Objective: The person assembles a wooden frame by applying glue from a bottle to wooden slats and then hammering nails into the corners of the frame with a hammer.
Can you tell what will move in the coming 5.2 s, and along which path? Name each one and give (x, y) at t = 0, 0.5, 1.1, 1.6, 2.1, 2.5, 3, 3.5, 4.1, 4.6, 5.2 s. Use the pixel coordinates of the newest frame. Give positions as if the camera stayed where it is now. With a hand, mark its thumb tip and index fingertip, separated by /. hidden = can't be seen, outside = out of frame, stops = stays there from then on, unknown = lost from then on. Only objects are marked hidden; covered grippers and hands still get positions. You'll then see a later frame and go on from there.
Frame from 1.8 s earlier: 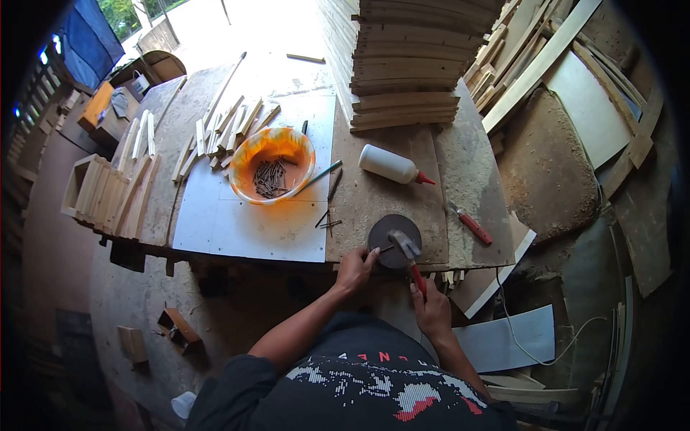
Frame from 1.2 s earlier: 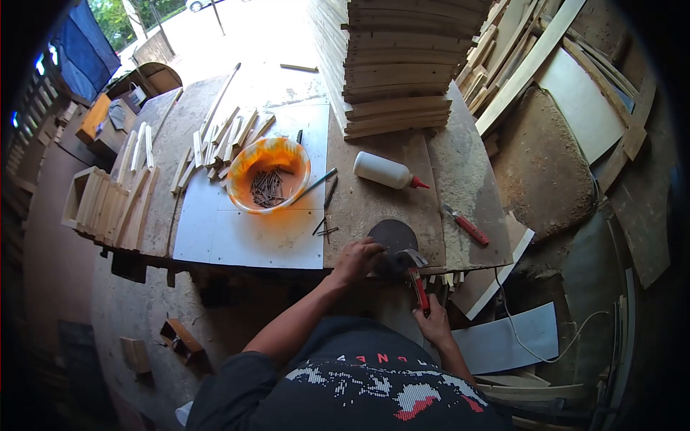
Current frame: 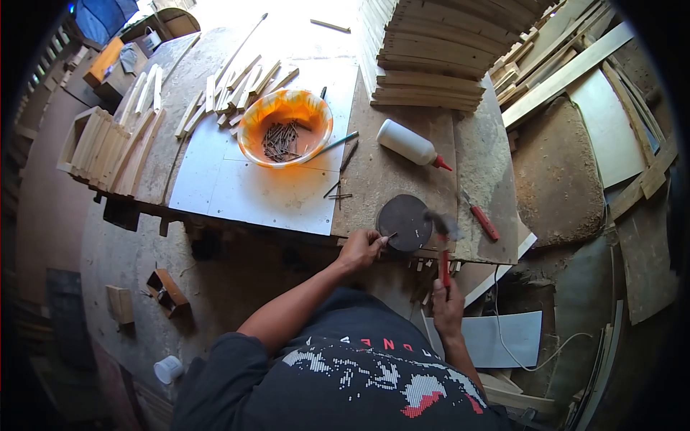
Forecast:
red-handled claw hammer: (444, 253) (432, 260) (498, 269) (524, 332) (540, 284) (440, 242) (436, 246) (418, 256) (428, 251) (420, 235) (421, 232)
metal nail: (391, 236) (388, 230) (387, 232) (387, 233) (388, 233) (388, 233) (387, 234) (386, 234) (333, 184) hidden hidden
left hand: (386, 238)/(381, 249) (386, 237)/(381, 249) (383, 238)/(377, 252) (383, 237)/(377, 253) (382, 238)/(377, 250) (382, 237)/(374, 250) (382, 237)/(376, 247) (383, 237)/(375, 248) (332, 186)/(322, 187) (258, 176)/(259, 184) (248, 107)/(249, 110)
right hand: (437, 282)/(439, 285) (430, 284)/(433, 288) (456, 289)/(452, 286) (470, 321)/(457, 304) (488, 299)/(471, 299) (438, 271)/(440, 278) (435, 271)/(435, 274) (428, 287)/(429, 290) (424, 276)/(425, 286) (414, 252)/(417, 260) (410, 246)/(404, 261)

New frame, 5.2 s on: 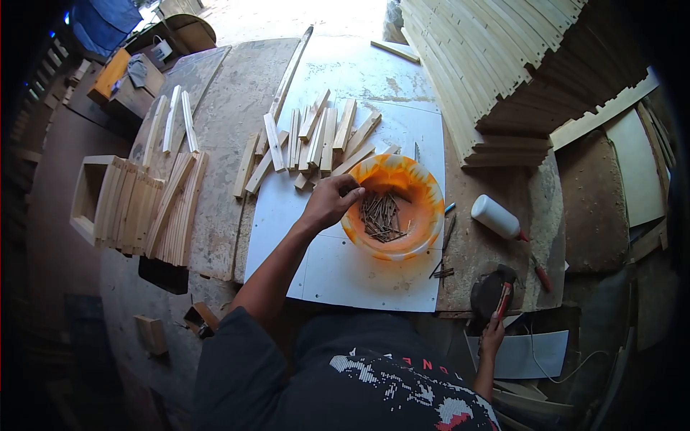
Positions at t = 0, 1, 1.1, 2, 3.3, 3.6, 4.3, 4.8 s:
red-handled claw hammer: (503, 300) (508, 306) (507, 306) (504, 308) (502, 282) (502, 282) (500, 289) (499, 290)
long grooved wooden slat: (169, 204) (169, 204) (169, 205) (184, 175) (272, 191) (283, 178) (286, 174) (278, 186)
left hand: (362, 191)/(357, 190) (217, 167)/(210, 163) (188, 179)/(178, 174) (171, 165)/(178, 159) (240, 153)/(252, 164) (248, 154)/(264, 153) (245, 168)/(259, 164) (232, 186)/(248, 178)
right hand: (496, 313)/(487, 323) (521, 298)/(525, 299) (523, 293)/(527, 294) (527, 284)/(516, 289) (502, 274)/(501, 280) (500, 274)/(500, 279) (494, 286)/(494, 289) (488, 292)/(488, 293)

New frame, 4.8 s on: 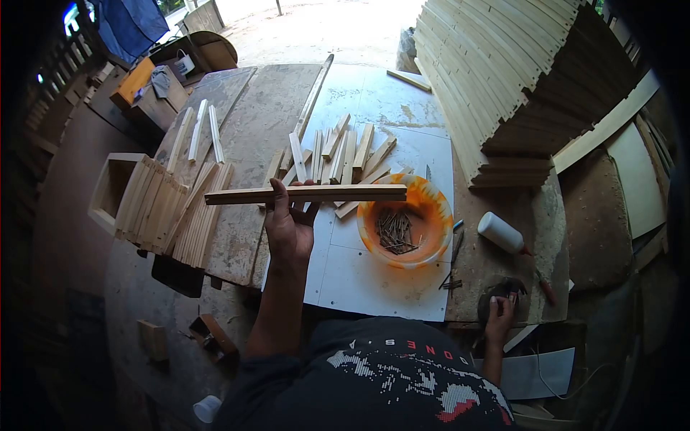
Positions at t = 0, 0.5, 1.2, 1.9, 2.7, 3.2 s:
red-handled claw hammer: (505, 298) (510, 310) stops
long grooved wooden slat: (306, 194) (345, 269) (367, 285) stops
left hand: (271, 185)/(284, 182) (336, 261)/(333, 254) (367, 292)/(362, 290) (404, 267)/(397, 265) (429, 292)/(429, 289) (430, 298)/(430, 294)
right hand: (494, 299)/(495, 302) (465, 303)/(467, 302) (428, 301)/(430, 290) (446, 280)/(451, 282) (457, 309)/(464, 302) (500, 332)/(508, 329)

